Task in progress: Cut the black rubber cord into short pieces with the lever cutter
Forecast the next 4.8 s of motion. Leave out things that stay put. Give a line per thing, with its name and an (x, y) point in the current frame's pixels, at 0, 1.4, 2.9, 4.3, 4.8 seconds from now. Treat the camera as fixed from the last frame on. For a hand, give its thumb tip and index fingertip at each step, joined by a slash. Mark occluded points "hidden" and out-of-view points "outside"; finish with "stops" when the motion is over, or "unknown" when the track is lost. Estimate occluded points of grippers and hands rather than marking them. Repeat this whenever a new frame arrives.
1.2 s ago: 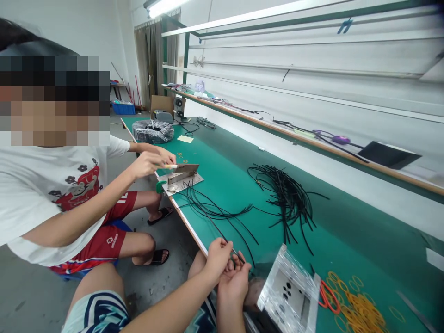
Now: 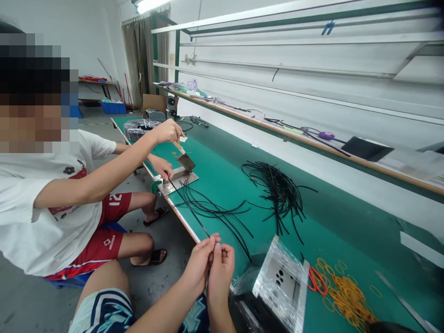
long black rubber cord: (194, 216) (200, 214) hidden (203, 225) (192, 226)
left hand: (216, 237)/(218, 238) (219, 228)/(215, 236) (218, 231)/(214, 232) (196, 205)/(196, 211) (189, 215)/(189, 220)
right hand: (217, 244)/(216, 246) (237, 246)/(228, 247) (244, 248)/(237, 243) unknown

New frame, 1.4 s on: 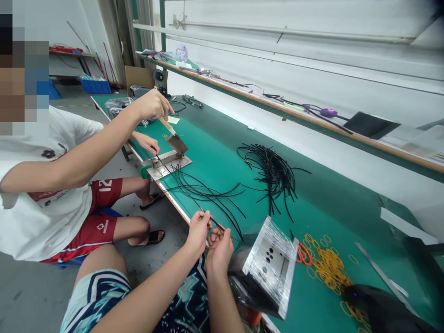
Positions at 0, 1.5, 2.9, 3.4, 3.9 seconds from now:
long black rubber cord: (193, 198) hidden (196, 208) (185, 210) (194, 199)
left hand: (211, 211)/(207, 219) (211, 213)/(206, 214) (187, 189)/(188, 195) (180, 199)/(180, 204) (220, 215)/(213, 222)
right hand: (229, 227)/(220, 228) (236, 228)/(229, 224) unknown

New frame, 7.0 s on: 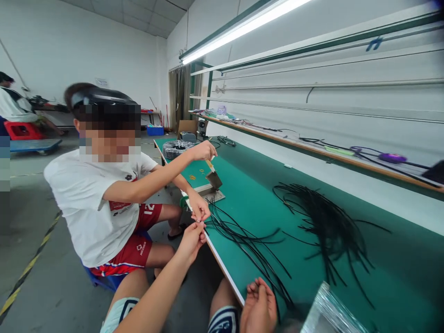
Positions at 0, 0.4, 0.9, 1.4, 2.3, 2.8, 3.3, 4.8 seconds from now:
long black rubber cord: (203, 228) (221, 239) (221, 229) (223, 236) (225, 237) (230, 241) (230, 244) (218, 237)
left hand: (205, 223)/(206, 229) (243, 269)/(240, 281) (238, 249)/(234, 255) (248, 255)/(244, 266) (261, 273)/(256, 284) (262, 276)/(258, 286) (257, 270)/(255, 283) (237, 260)/(234, 269)
right hand: (260, 280)/(259, 279) (241, 277)/(238, 279) unknown

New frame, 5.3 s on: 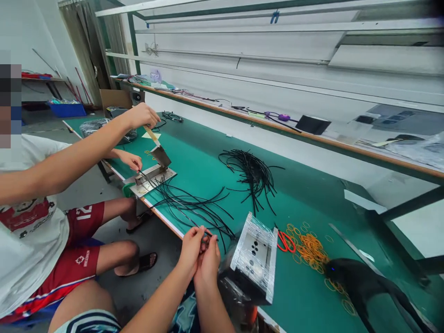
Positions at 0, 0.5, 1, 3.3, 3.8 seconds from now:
long black rubber cord: (182, 212) (183, 209) (181, 209) hidden (149, 204)
right hand: (214, 233)/(207, 233) (223, 235)/(219, 234) (224, 233)/(220, 234) (217, 229)/(217, 227) (204, 235)/(204, 233)

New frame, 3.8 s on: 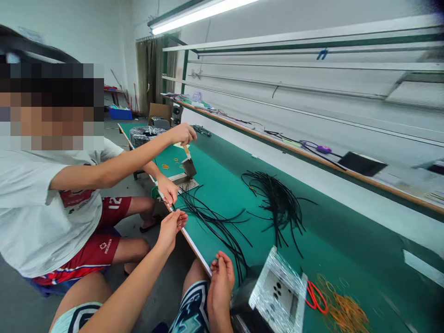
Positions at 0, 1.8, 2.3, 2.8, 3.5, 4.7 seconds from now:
long black rubber cord: (173, 209) (202, 216) (202, 220) (202, 224) (204, 226) (170, 187)
left hand: (182, 211)/(186, 214) (233, 249)/(227, 256) unknown
right hand: (220, 255)/(219, 253) (245, 262)/(237, 252) unknown

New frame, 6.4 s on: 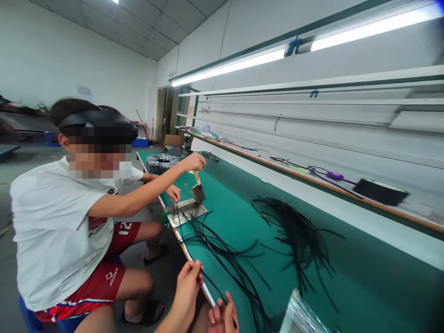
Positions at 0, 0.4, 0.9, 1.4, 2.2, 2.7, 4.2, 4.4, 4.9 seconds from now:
long black rubber cord: (193, 259) (192, 252) (209, 249) (211, 249) (213, 249) (214, 250) (189, 214) (189, 220) (201, 245)
left hand: (201, 259)/(200, 267) (205, 261)/(202, 267) (236, 276)/(233, 289) (236, 269)/(232, 284) (240, 282)/(236, 293) (242, 279)/(237, 294) (180, 238)/(186, 239) (188, 217)/(193, 224) (208, 255)/(209, 262)
right hand: (234, 302)/(226, 295) (241, 294)/(235, 296) (252, 297)/(245, 297) (248, 293)/(240, 292) (260, 306)/(250, 298) (260, 304)/(251, 295) (250, 295)/(254, 290) (244, 295)/(244, 290) (213, 268)/(216, 263)

